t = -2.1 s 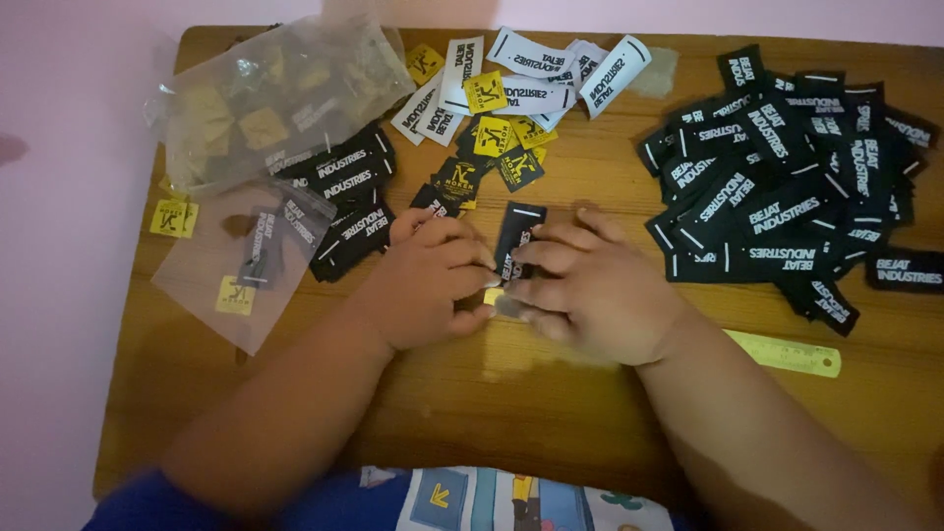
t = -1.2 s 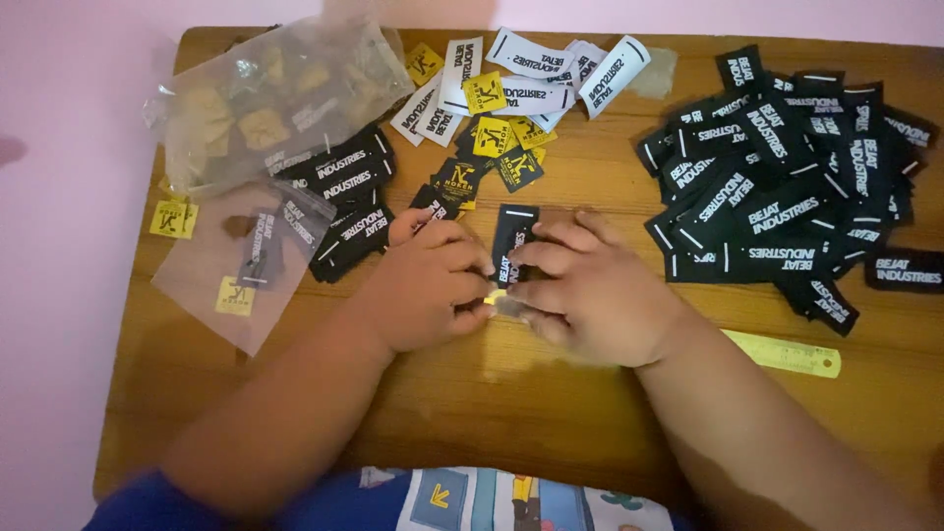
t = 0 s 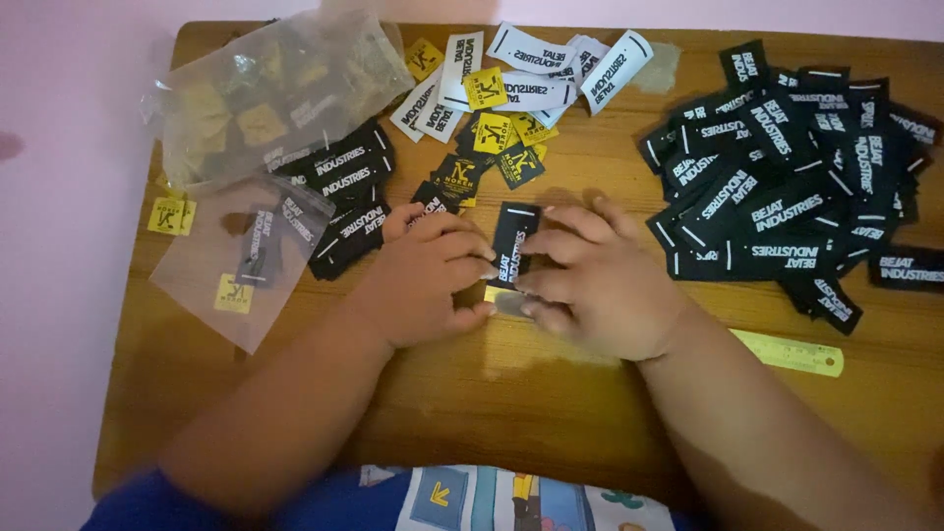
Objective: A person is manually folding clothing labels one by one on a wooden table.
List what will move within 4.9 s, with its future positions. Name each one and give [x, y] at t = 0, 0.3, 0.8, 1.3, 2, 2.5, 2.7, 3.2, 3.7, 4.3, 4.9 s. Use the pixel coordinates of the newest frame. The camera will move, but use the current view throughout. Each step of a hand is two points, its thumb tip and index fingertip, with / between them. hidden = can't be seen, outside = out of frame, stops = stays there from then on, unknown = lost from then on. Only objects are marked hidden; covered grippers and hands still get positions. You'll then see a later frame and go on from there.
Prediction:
black woven clothing label with white lettering: [512, 245] [511, 244] [521, 247] [517, 257] [529, 279] [539, 268] [541, 271] [540, 272] [533, 274] [515, 298] [522, 315]
left hand: [496, 310]/[489, 273] [502, 315]/[492, 285] [504, 314]/[497, 281] [487, 310]/[503, 254] [496, 310]/[495, 270] [497, 310]/[497, 278] [497, 309]/[491, 282] [500, 311]/[497, 273] [499, 308]/[489, 277] [497, 300]/[503, 267] [481, 320]/[497, 310]
right hand: [525, 306]/[526, 287] [526, 305]/[528, 283] [519, 309]/[526, 293] [538, 297]/[524, 299] [545, 275]/[537, 264] [540, 283]/[550, 259] [544, 289]/[548, 260] [545, 292]/[544, 262] [553, 300]/[538, 249] [527, 310]/[533, 296] [507, 327]/[504, 288]

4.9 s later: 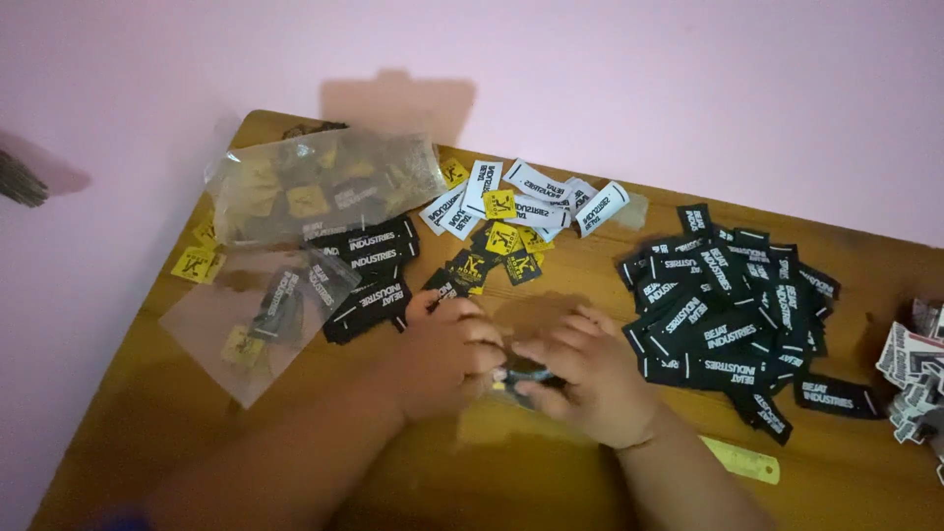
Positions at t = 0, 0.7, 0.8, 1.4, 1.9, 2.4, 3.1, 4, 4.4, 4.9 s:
black woven clothing label with white lettering: [528, 375] [524, 359] [527, 348] [531, 331] [507, 343] [509, 344] [510, 357] [519, 337] stops
left hand: [489, 377]/[502, 369] [487, 358]/[495, 363] [487, 350]/[497, 352] [502, 344]/[501, 332] [500, 350]/[502, 358] [484, 346]/[478, 357] [509, 375]/[507, 342] [496, 337]/[493, 318] [497, 338]/[499, 335] [505, 352]/[505, 353]
right hand: [515, 385]/[515, 349] [539, 344]/[552, 364] [545, 336]/[561, 355] [555, 327]/[551, 314] [517, 356]/[518, 360] [527, 345]/[529, 349] [524, 349]/[524, 351] [543, 334]/[540, 326] [538, 339]/[534, 327] [524, 353]/[520, 356]

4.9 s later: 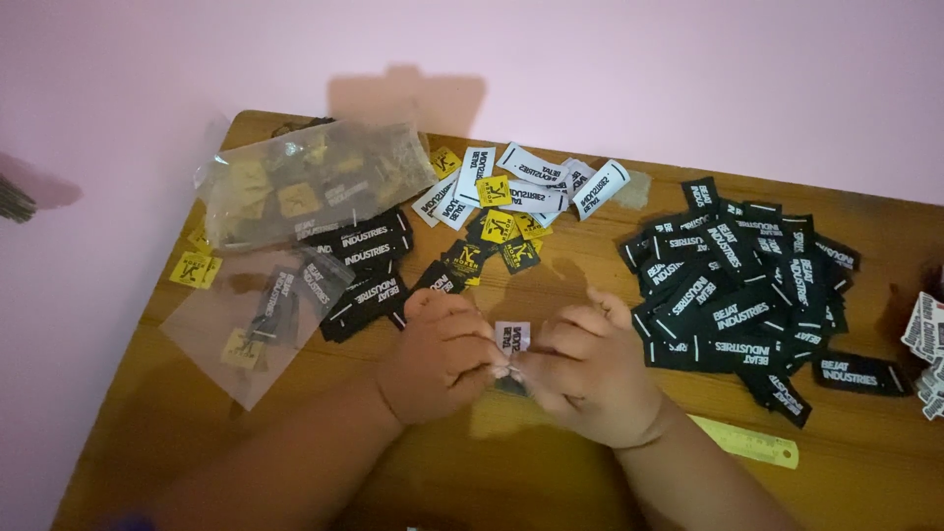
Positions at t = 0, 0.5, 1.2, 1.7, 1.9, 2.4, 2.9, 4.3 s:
black woven clothing label with white lettering: [512, 344] [511, 363] [508, 366] [504, 362] [511, 365] [516, 346] [514, 347] [508, 366]
right hand: [520, 364]/[517, 367] [520, 367]/[516, 362] [522, 364]/[522, 360] [525, 363]/[528, 363] [522, 364]/[528, 360] [535, 355]/[532, 344] [519, 368]/[516, 369] [521, 370]/[515, 366]

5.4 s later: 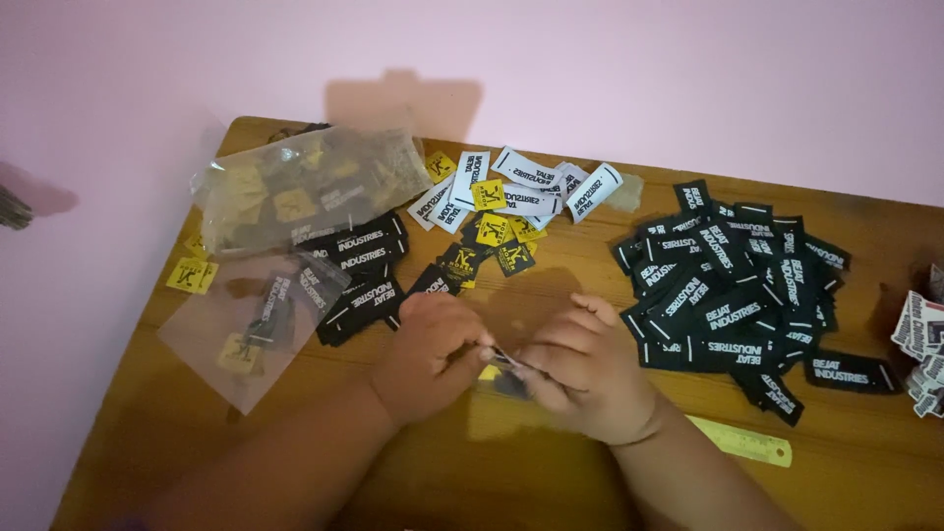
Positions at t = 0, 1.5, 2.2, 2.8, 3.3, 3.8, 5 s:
left hand: [489, 344]/[480, 363] [489, 354]/[487, 352] [486, 336]/[478, 336] [489, 359]/[491, 355] [489, 361]/[488, 369] [491, 352]/[484, 356] [489, 333]/[479, 319]
right hand: [517, 368]/[515, 361] [520, 360]/[517, 355] [541, 342]/[537, 345] [521, 361]/[524, 350] [515, 367]/[516, 371] [529, 350]/[525, 345] [516, 349]/[520, 346]

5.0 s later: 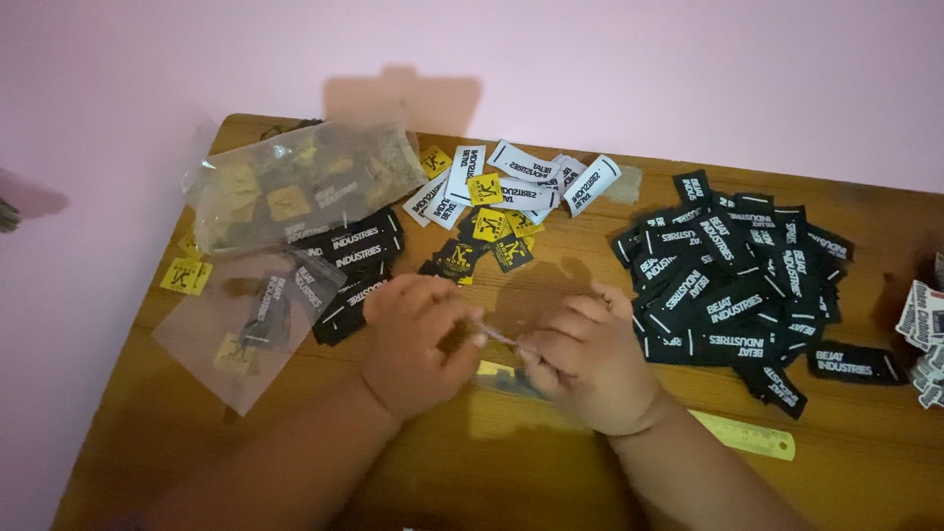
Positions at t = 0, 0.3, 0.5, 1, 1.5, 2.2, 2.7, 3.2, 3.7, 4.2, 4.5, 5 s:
black woven clothing label with white lettering: [499, 336] [502, 355] [502, 351] [502, 335] [505, 338] [504, 346] [502, 358] [506, 358] [511, 355] [515, 339] [497, 360] [498, 361]
left hand: [485, 329]/[475, 316] [495, 350]/[493, 349] [489, 343]/[491, 339] [494, 352]/[496, 337] [491, 354]/[492, 347] [488, 343]/[487, 341] [498, 346]/[496, 346] [492, 351]/[490, 350] [489, 357]/[491, 353] [482, 342]/[482, 343] [491, 365]/[497, 358] [478, 345]/[482, 357]
right hand: [513, 345]/[517, 342] [512, 358]/[513, 357] [517, 360]/[518, 347] [510, 357]/[510, 357] [510, 359]/[516, 354] [527, 346]/[519, 340] [508, 359]/[507, 348] [510, 371]/[509, 329] [526, 347]/[522, 338] [538, 332]/[539, 324] [508, 358]/[513, 348] [516, 356]/[515, 352]

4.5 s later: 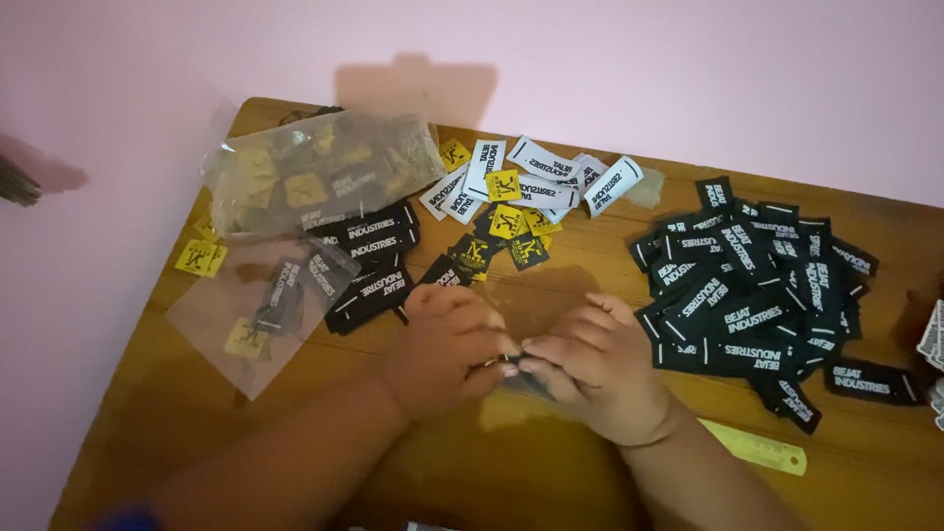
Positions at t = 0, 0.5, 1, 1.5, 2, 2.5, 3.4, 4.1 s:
left hand: [506, 365]/[512, 358] [494, 344]/[497, 356] [500, 351]/[489, 362] [503, 350]/[505, 353] [521, 380]/[514, 349] [498, 339]/[496, 342] [511, 353]/[509, 342] [507, 361]/[498, 371]
right hand: [525, 359]/[531, 349] [533, 357]/[533, 353] [526, 356]/[532, 356] [535, 358]/[534, 349] [528, 363]/[528, 362] [546, 344]/[545, 346] [539, 354]/[539, 353] [530, 364]/[536, 345]

